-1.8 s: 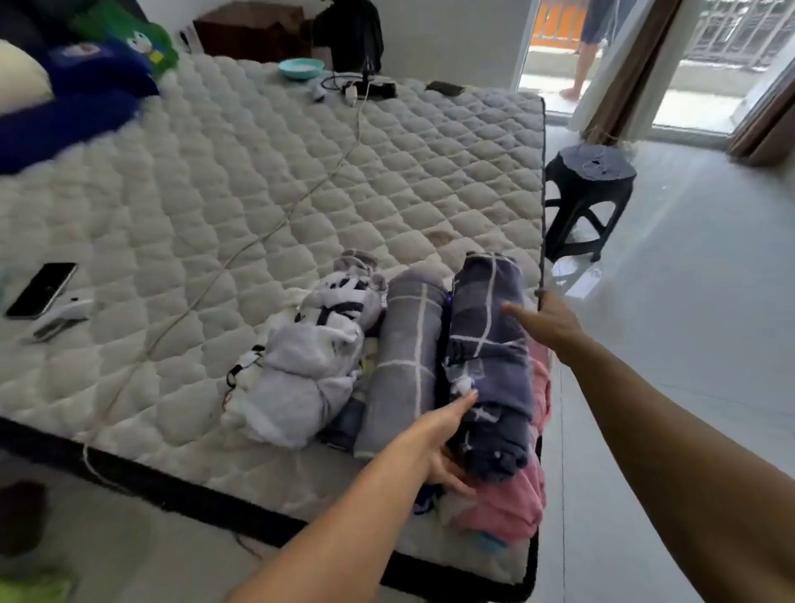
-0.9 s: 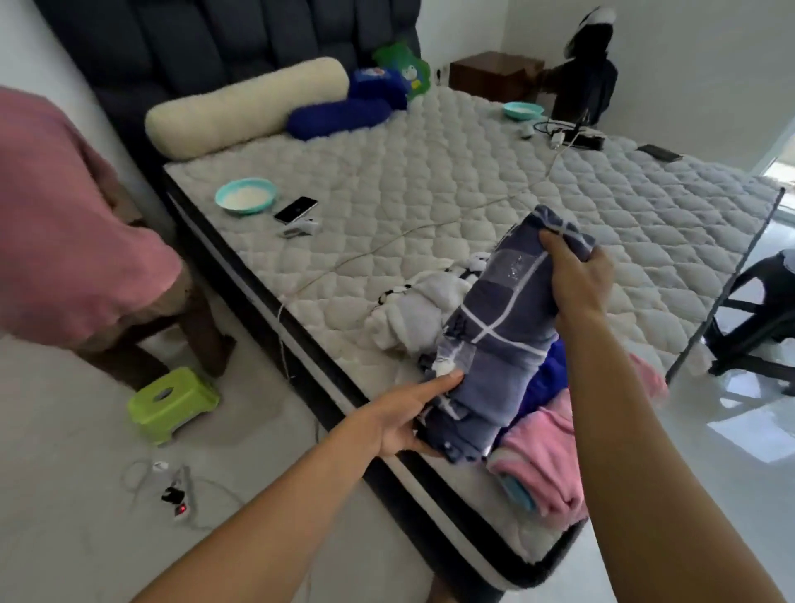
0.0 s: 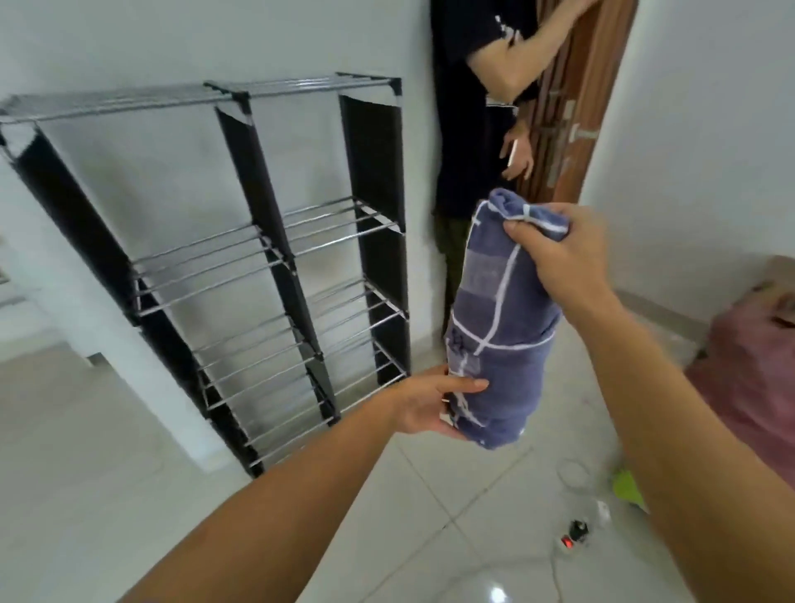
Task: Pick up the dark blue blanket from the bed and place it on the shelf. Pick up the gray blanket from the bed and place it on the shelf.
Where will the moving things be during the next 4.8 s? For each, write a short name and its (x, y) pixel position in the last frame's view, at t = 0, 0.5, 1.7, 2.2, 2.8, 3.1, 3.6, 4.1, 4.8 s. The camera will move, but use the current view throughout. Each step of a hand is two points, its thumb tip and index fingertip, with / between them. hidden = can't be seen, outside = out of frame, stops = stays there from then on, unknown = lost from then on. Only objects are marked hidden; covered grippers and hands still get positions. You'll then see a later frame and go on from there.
dark blue checked rolled blanket: (503, 321) (386, 259) (349, 234) (348, 212) hidden hidden hidden hidden hidden
left hand: (499, 395)/(494, 377) (394, 279)/(393, 276) (365, 202)/(353, 209) (379, 220)/(373, 227) (700, 343)/(700, 338) outside unknown
right hand: (507, 219)/(517, 234) (360, 160)/(371, 163) (326, 165)/(337, 155) (364, 187)/(359, 178) (728, 366)/(742, 372) outside unknown

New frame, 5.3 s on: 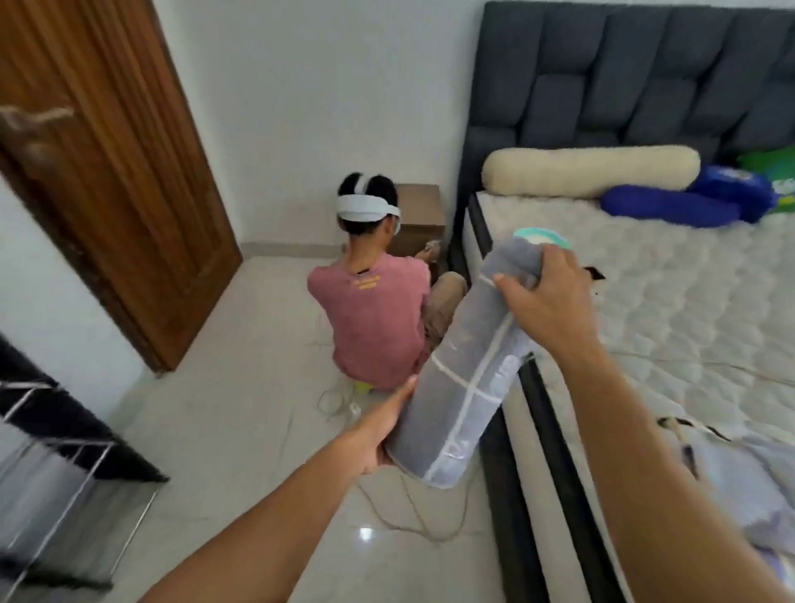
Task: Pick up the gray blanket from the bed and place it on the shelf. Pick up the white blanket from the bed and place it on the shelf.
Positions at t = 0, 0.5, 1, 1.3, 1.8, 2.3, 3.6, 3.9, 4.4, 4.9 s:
gray checked rolled blanket: (470, 363) outside outside outside outside outside hidden hidden hidden hidden
white and light gray patterned rolled blanket: (749, 491) (749, 491) (749, 491) (749, 491) (749, 491) (749, 491) (749, 491) (749, 491) (749, 491) (778, 491)
left hand: (420, 376)/(434, 406) outside outside outside outside outside (435, 425)/(432, 425) (666, 590)/(650, 568) (744, 469)/(703, 474) (743, 463)/(719, 472)
right hand: (502, 274)/(532, 258) outside outside outside outside outside (485, 421)/(515, 419) outside outside outside

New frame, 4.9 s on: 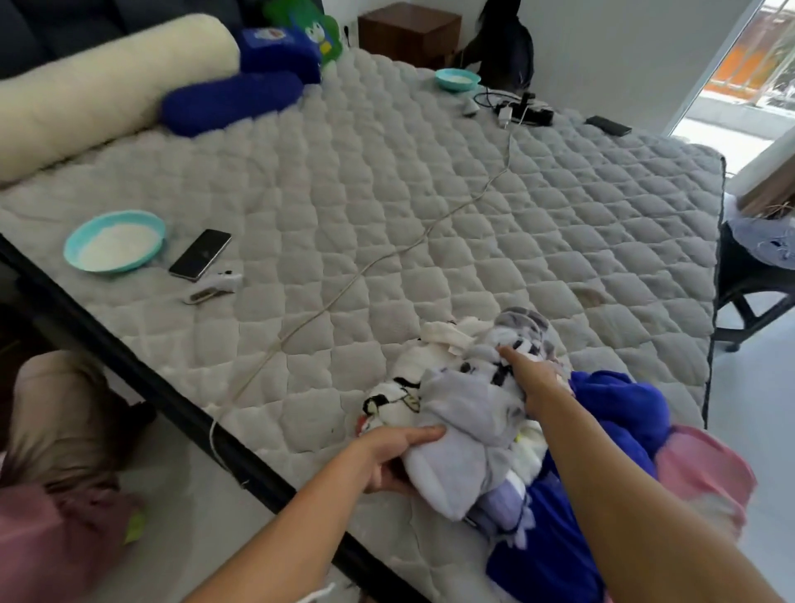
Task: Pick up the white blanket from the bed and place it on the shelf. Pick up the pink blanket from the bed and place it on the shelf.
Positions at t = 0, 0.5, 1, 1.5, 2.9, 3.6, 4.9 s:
white and light gray patterned rolled blanket: (478, 410) (465, 410) outside hidden hidden hidden hidden
pink rolled blanket: (698, 485) (698, 485) hidden hidden hidden hidden (646, 544)
left hand: (449, 433)/(440, 448) (421, 474)/(421, 460) outside unknown
right hand: (497, 342)/(539, 365) (486, 350)/(534, 336) outside unknown

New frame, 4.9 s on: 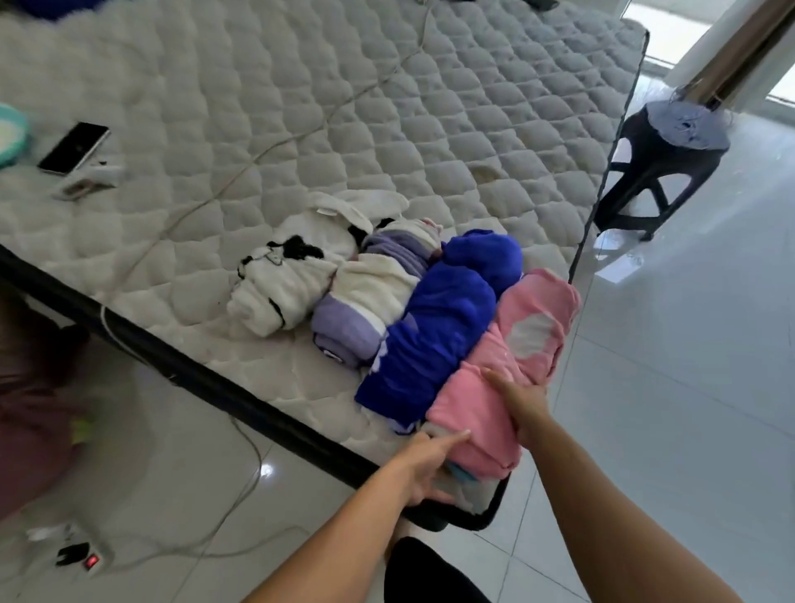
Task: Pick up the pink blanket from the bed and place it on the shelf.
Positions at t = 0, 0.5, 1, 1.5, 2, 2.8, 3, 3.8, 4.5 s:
pink rolled blanket: (503, 373) (507, 384) (187, 472) hidden hidden hidden hidden hidden hidden
left hand: (477, 432)/(455, 438) (483, 441)/(448, 421) outside unknown
right hand: (480, 367)/(528, 378) (498, 382)/(521, 396) outside/(221, 493) unknown

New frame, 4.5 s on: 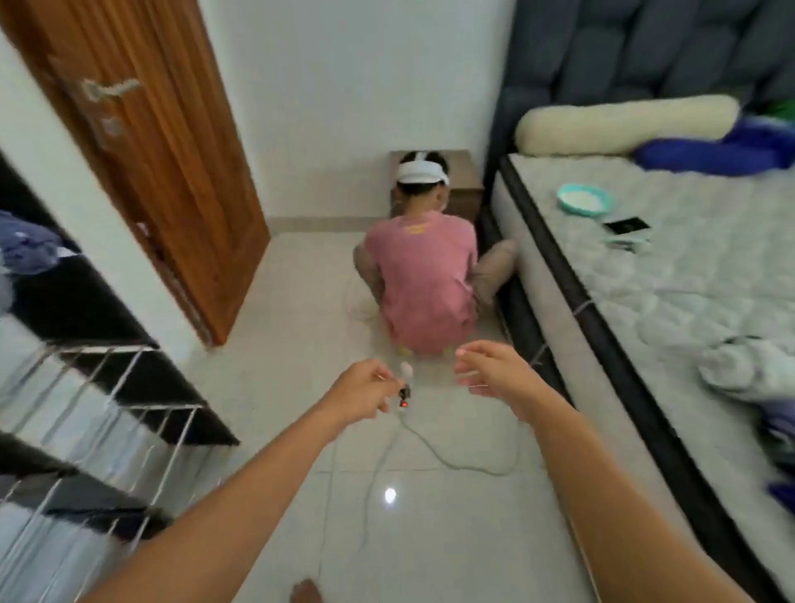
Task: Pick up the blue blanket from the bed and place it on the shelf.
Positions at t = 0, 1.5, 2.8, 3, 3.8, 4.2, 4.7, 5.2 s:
bright blue rolled blanket: (783, 495) outside (440, 294) (314, 284) (122, 345) (112, 346) (101, 344) (102, 346)
left hand: (402, 385)/(396, 385) outside (421, 368)/(411, 350) (324, 356)/(312, 347) (146, 361)/(142, 367) (113, 358)/(85, 369) (127, 355)/(111, 359) (263, 295)/(258, 297)
right hand: (456, 357)/(455, 361) outside (433, 302)/(438, 290) (311, 294)/(317, 280) (84, 340)/(99, 325) (56, 336)/(65, 323) (106, 329)/(110, 315) (291, 272)/(294, 264)

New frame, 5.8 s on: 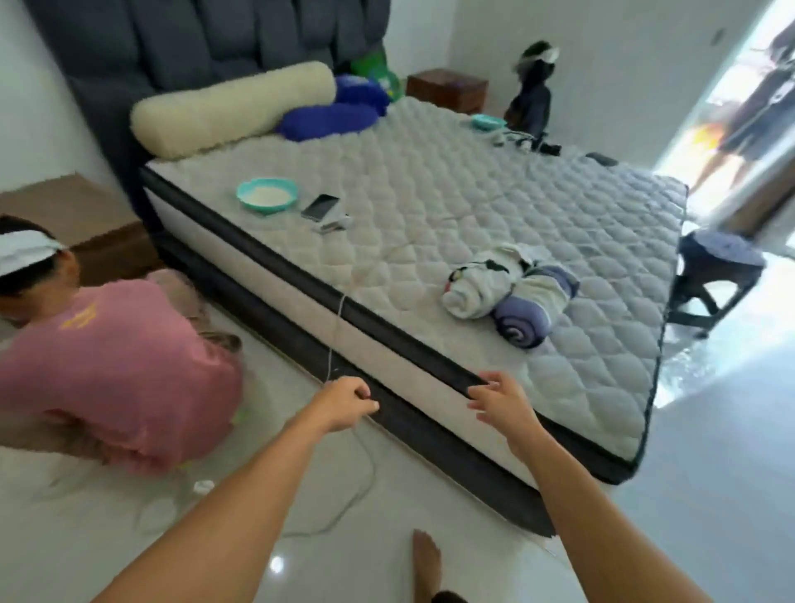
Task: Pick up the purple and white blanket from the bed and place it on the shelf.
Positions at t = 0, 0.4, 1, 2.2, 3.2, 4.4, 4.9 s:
purple and white rolled blanket: (537, 303) (537, 303) (544, 296) (552, 280) outside hidden hidden
left hand: (377, 408)/(369, 405) (518, 342)/(501, 336) (547, 312)/(516, 309) (536, 293)/(514, 286) outside unknown
right hand: (468, 390)/(474, 378) (567, 358)/(574, 357) (569, 280)/(573, 286) (560, 268)/(555, 279) outside unknown

